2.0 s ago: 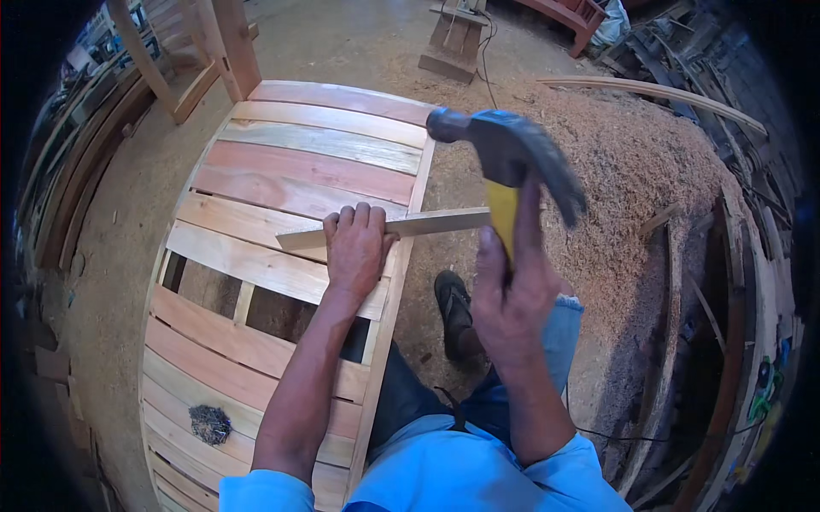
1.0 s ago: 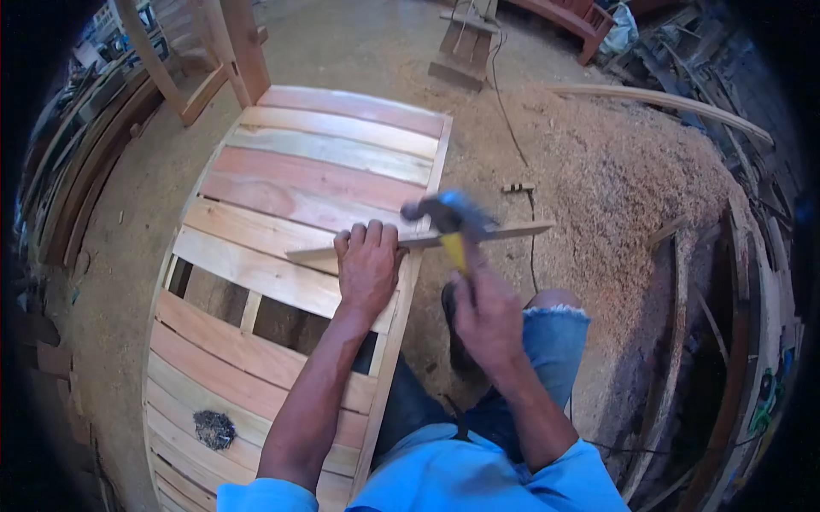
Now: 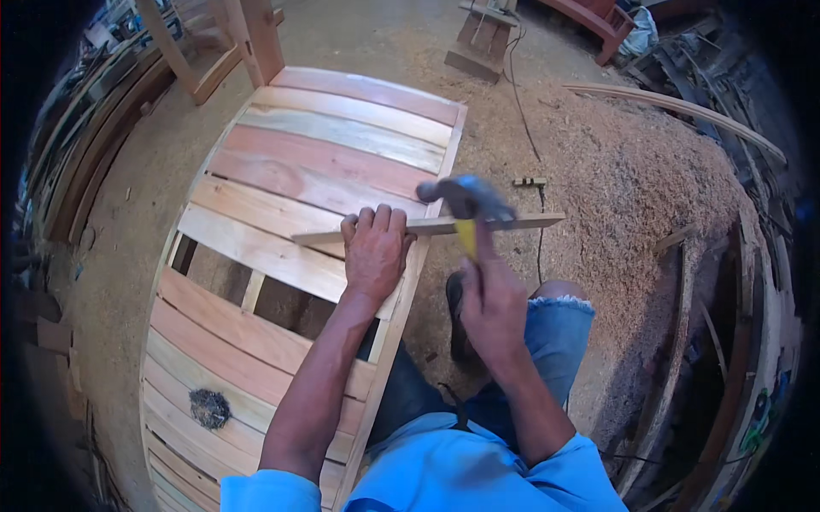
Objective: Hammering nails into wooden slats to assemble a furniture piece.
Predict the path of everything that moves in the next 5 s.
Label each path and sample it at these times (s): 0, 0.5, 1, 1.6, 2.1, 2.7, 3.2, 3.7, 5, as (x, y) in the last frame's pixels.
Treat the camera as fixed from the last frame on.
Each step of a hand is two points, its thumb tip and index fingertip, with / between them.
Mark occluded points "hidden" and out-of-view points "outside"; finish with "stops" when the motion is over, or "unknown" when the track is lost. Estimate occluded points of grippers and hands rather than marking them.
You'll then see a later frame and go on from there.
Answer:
claw hammer with yellow and black handle: (468, 236) (504, 220) (394, 195) (407, 220) (407, 220) (407, 220) (408, 210) (407, 212) (517, 157)
grey-brown wooden slat: (423, 228) (383, 225) (257, 294) (267, 291) (253, 303) stops
left hand: (412, 237)/(399, 224) (386, 231)/(370, 216) (282, 319)/(282, 314) (288, 315)/(289, 312) (227, 396)/(209, 385) (207, 426)/(205, 423) (204, 417)/(197, 412) (195, 423)/(197, 420) (432, 108)/(430, 108)
right hand: (463, 268)/(476, 219) (489, 233)/(507, 190) (386, 202)/(388, 169) (351, 345)/(342, 293) (348, 353)/(347, 306) (359, 353)/(361, 309) (414, 288)/(416, 256) (420, 264)/(428, 231) (525, 154)/(528, 143)

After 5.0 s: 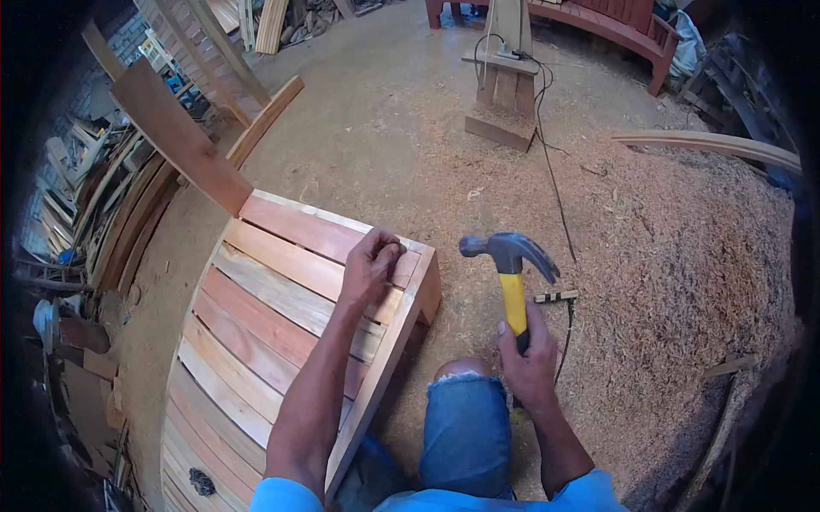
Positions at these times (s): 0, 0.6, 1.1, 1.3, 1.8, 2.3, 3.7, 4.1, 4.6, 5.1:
claw hammer with yellow and black handle: (514, 302) (466, 276) (458, 273) (474, 272) (488, 298) (499, 304) (480, 290) (456, 281) (473, 273) (450, 283)
left hand: (396, 245)/(397, 243) (412, 263)/(412, 257) (412, 261)/(413, 256) (416, 263)/(417, 258) (369, 256)/(362, 239) (286, 237)/(282, 233) (381, 251)/(380, 219) (389, 248)/(381, 227) stops
right hand: (505, 325)/(516, 302) (464, 295)/(463, 252) (469, 295)/(458, 257) (473, 294)/(462, 253) (481, 318)/(480, 270) (477, 328)/(492, 281) (456, 309)/(479, 259) (449, 313)/(453, 271) (446, 304)/(465, 259) (448, 316)/(453, 274)

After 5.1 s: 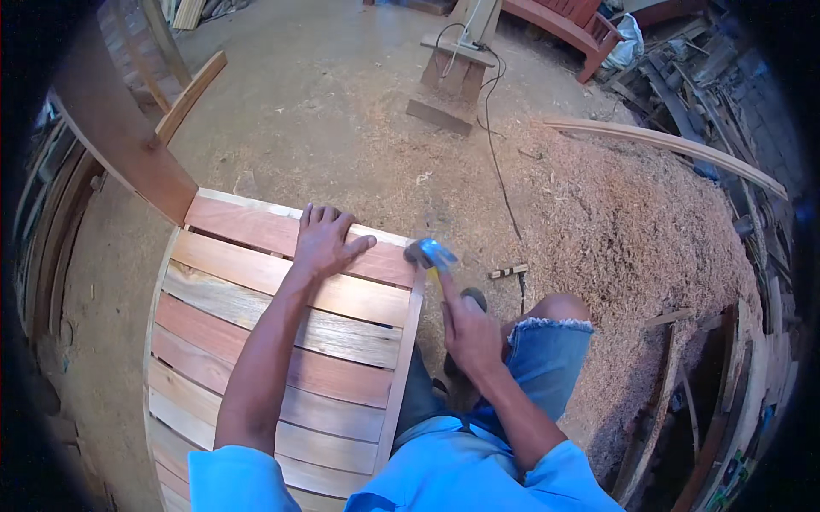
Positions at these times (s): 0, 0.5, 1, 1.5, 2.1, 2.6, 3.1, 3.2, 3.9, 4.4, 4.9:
claw hammer with yellow and black handle: (437, 275) (454, 263) (440, 231) (437, 232) (435, 230) (438, 231) (446, 230) (435, 233) (450, 291) (457, 309) (485, 304)
left hand: (371, 242)/(352, 222) (351, 244)/(319, 219) outside outside outside outside outside outside (304, 308)/(303, 297) (402, 275)/(402, 269) (393, 273)/(395, 254)
right hand: (453, 309)/(457, 270) (453, 289)/(453, 252) (453, 248)/(440, 216) (449, 248)/(435, 216) (448, 244)/(435, 213) (447, 245)/(435, 213) (455, 249)/(444, 216) (456, 260)/(447, 227) (453, 320)/(465, 278) (459, 337)/(470, 297) (481, 333)/(503, 285)

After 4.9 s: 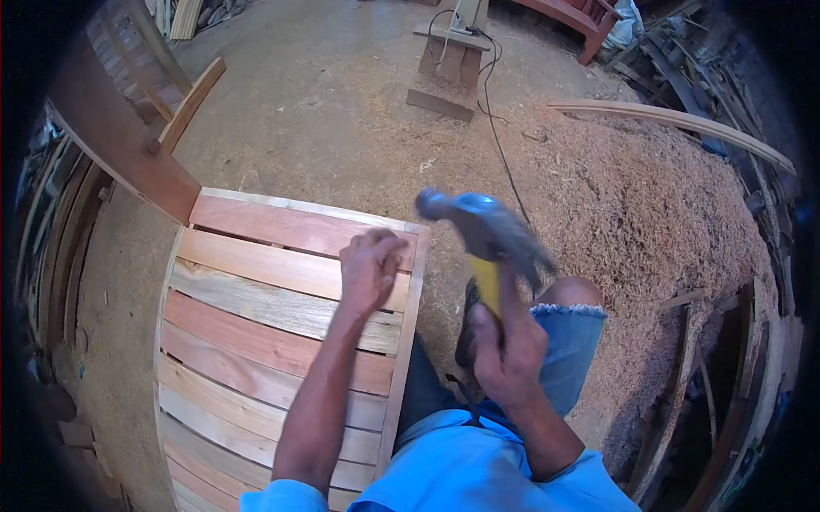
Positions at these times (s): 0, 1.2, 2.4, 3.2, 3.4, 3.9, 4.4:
claw hammer with yellow and black handle: (487, 282) (467, 292) (299, 257) (256, 231) (236, 198) stops
left hand: (399, 257)/(400, 238) (369, 228)/(343, 194) outside outside outside (164, 448)/(160, 442) (196, 212)/(195, 210)
right hand: (484, 313)/(504, 260) (455, 309)/(464, 271) (313, 268)/(290, 240) (270, 247)/(250, 211) (250, 214)/(235, 182) stops

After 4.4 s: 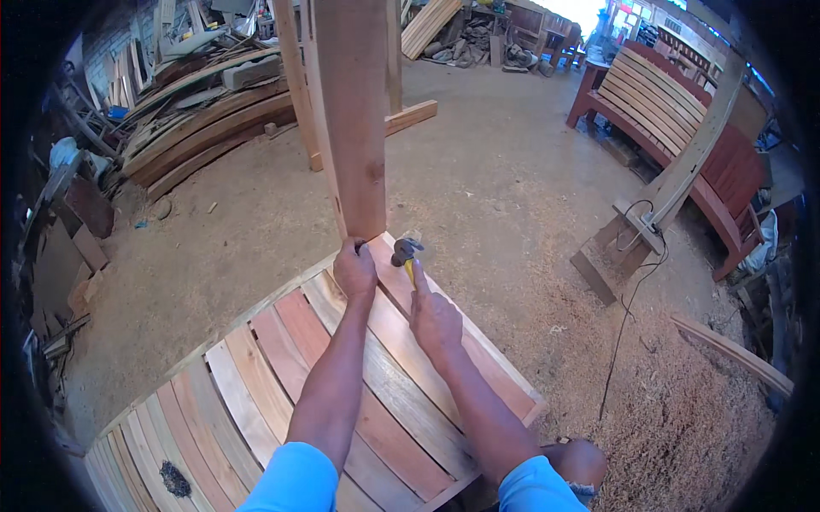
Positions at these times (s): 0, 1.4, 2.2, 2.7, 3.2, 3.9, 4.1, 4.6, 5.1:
claw hammer with yellow and black handle: (411, 271) (398, 242) (411, 271) (402, 252) (408, 243) (401, 241) (399, 247) (422, 279) (441, 284)
left hand: (362, 245)/(361, 241) (376, 241)/(376, 238) (381, 271)/(325, 241) (387, 273)/(335, 253) (383, 270)/(332, 251) (383, 271)/(333, 252) (389, 269)/(339, 247) (369, 270)/(323, 250) (196, 425)/(195, 414)
right hand: (414, 298)/(422, 261) (399, 273)/(412, 234) (414, 300)/(427, 263) (405, 272)/(413, 236) (405, 274)/(419, 235) (405, 267)/(415, 230) (405, 272)/(412, 238) (427, 298)/(428, 266) (440, 308)/(442, 274)

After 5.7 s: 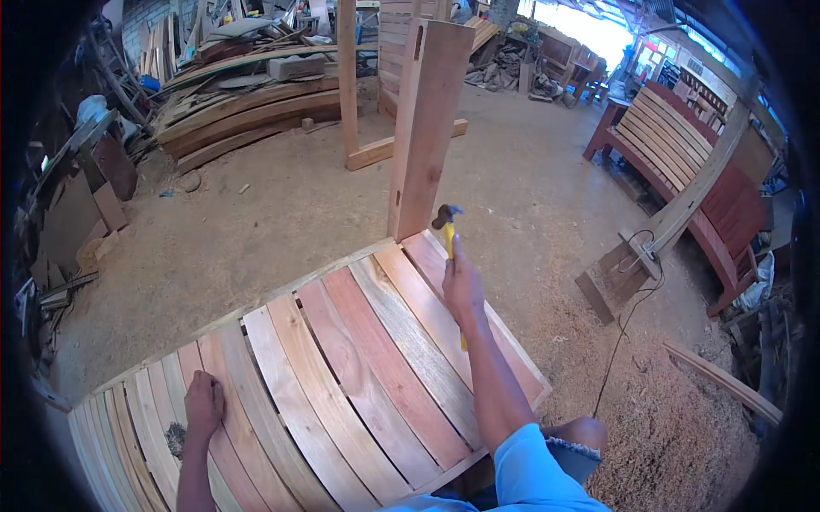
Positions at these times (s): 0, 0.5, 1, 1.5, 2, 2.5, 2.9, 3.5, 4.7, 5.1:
claw hammer with yellow and black handle: (450, 243) (443, 248) (443, 260) (442, 259) (440, 253) (441, 257) (433, 254) (456, 250) (496, 323) (523, 338)
left hand: (216, 386)/(214, 383) (324, 336)/(324, 329) (399, 243)/(396, 240) (410, 241)/(406, 238) (414, 242)/(410, 242) (422, 265)/(376, 240) (427, 265)/(380, 239) (417, 266)/(371, 241) (344, 279)/(318, 262) (166, 431)/(157, 420)
right hand: (447, 264)/(456, 237) (448, 263)/(453, 238) (442, 280)/(451, 252) (437, 283)/(454, 252) (437, 273)/(450, 242) (437, 273)/(453, 242) (439, 276)/(447, 244) (445, 273)/(462, 240) (496, 346)/(508, 316) (524, 352)/(532, 326)

